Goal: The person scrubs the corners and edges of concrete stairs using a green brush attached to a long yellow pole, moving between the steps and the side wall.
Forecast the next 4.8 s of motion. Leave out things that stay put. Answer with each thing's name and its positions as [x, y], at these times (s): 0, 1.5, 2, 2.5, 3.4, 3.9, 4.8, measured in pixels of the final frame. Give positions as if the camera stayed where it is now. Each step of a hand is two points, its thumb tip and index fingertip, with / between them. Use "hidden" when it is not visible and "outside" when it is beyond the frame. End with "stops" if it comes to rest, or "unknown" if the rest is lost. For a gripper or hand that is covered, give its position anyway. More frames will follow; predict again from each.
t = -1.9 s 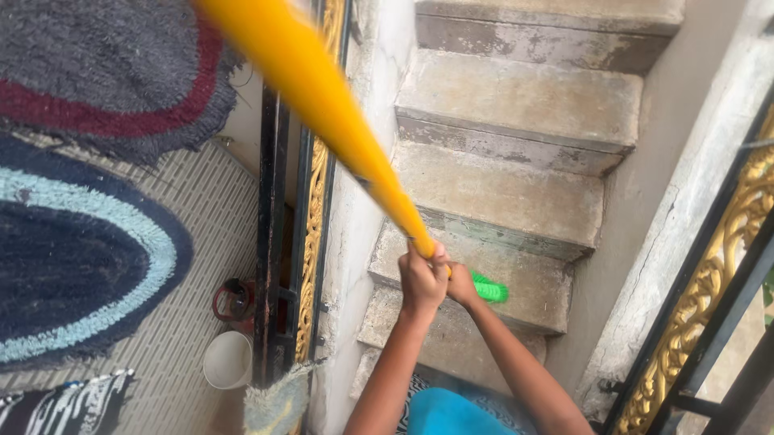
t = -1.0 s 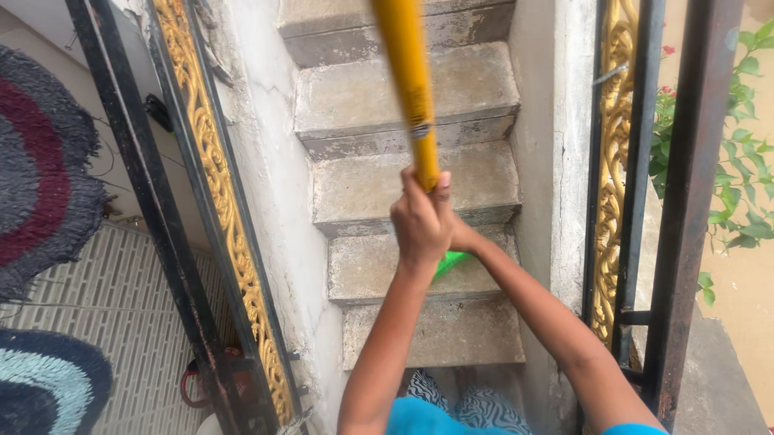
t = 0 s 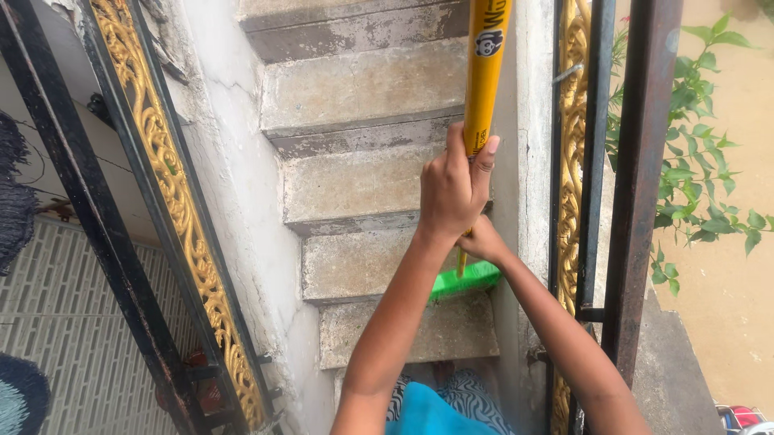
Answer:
green brush with long yellow pole: [475, 145] [571, 143] [550, 131] [554, 161] [543, 181] [542, 188] [546, 173]
left hand: [487, 152]/[475, 138] [574, 160]/[568, 129] [552, 156]/[540, 135] [559, 182]/[540, 157] [546, 197]/[534, 171] [543, 217]/[528, 183] [540, 220]/[528, 184]
right hand: [453, 238]/[449, 223] [467, 185]/[477, 198] [469, 196]/[473, 204] [465, 221]/[473, 232] [450, 207]/[464, 217] [464, 243]/[472, 252] [466, 241]/[475, 241]

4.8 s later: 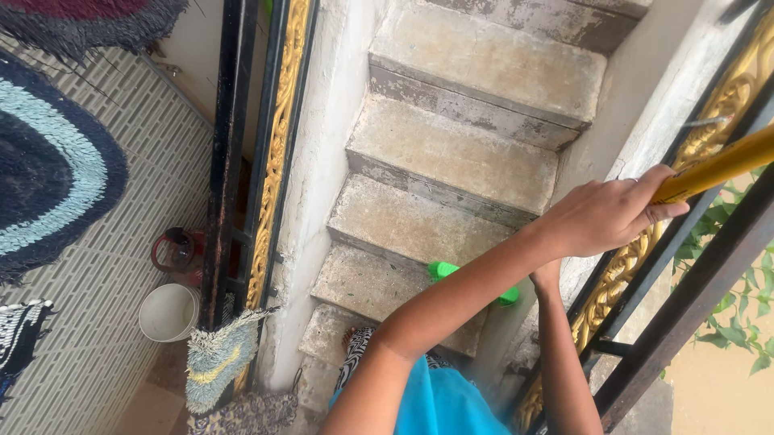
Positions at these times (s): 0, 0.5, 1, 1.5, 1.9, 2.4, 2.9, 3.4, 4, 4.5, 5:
green brush with long yellow pole: [665, 191] [533, 161] [356, 212] [365, 276] [373, 280] [342, 325] [374, 311] [385, 305] [340, 295] [348, 286] [303, 285]
left hand: [674, 215]/[669, 183] [531, 166]/[523, 160] [355, 216]/[366, 215] [401, 275]/[393, 281] [411, 286]/[392, 284] [354, 319]/[340, 330] [406, 325]/[387, 337] [416, 327]/[405, 338] [367, 300]/[351, 315] [375, 295]/[358, 310] [324, 298]/[311, 317]
right hand: [529, 230]/[535, 235] [469, 232]/[473, 233] [389, 267]/[398, 268] [432, 302]/[436, 296] [418, 302]/[422, 298] [390, 318]/[401, 324] [418, 316]/[425, 320] [423, 315]/[426, 313] [394, 311]/[396, 309] [408, 307]/[411, 306] [351, 298]/[355, 296]

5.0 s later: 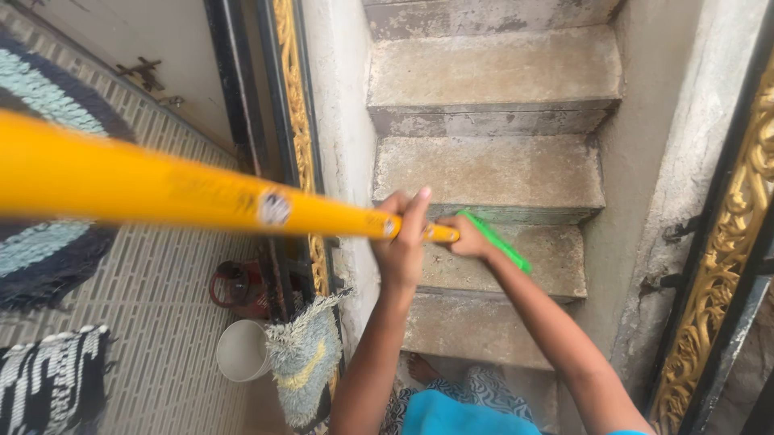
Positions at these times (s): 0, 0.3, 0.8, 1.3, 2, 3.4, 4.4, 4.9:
green brush with long yellow pole: [381, 226] [419, 168] [416, 126] [406, 137] [349, 163] [350, 233] [316, 331] outside
left hand: [422, 197]/[413, 230] [440, 148]/[429, 190] [415, 127]/[403, 125] [389, 146]/[382, 140] [306, 174]/[305, 167] [329, 276]/[321, 247] [330, 324]/[320, 334] [291, 420]/outside
right hand: [437, 242]/[442, 240] [449, 227]/[452, 225] [425, 206]/[419, 193] [403, 198]/[397, 191] [371, 186]/[366, 177] [352, 242]/[364, 220] [370, 292]/[367, 292] [373, 324]/[372, 322]

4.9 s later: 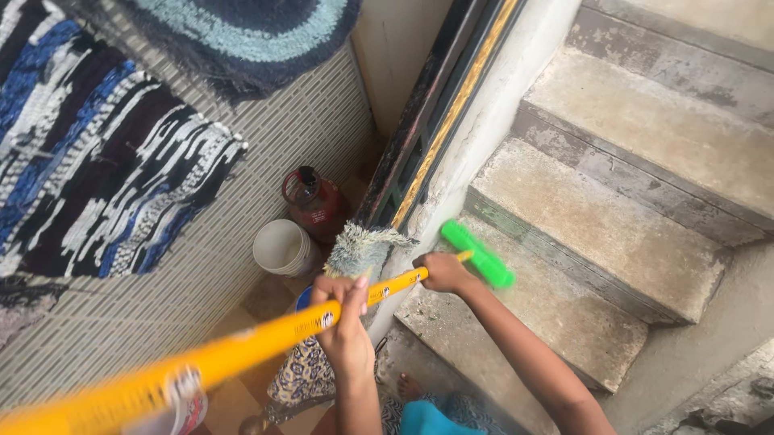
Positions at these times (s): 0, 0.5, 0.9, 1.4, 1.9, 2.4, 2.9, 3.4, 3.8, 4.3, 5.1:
green brush with long yellow pole: [333, 314] [352, 328] [389, 340] [361, 318] [436, 204] [708, 217] outside outside outside outside [465, 286]
left hand: [367, 285]/[349, 301] [393, 298]/[382, 316] [446, 321]/[431, 340] [388, 311]/[374, 324] [505, 220]/[483, 219] outside/[761, 251] outside outside outside outside [524, 287]/[514, 297]
right hand: [423, 276]/[422, 274] [435, 281]/[442, 281] [480, 315]/[480, 309] [454, 302]/[453, 296] [493, 259]/[496, 255] [618, 296]/[617, 300] [655, 268]/[646, 278] [725, 311]/[711, 314] [737, 342]/[717, 346] [705, 324]/[688, 331] [539, 310]/[541, 310]

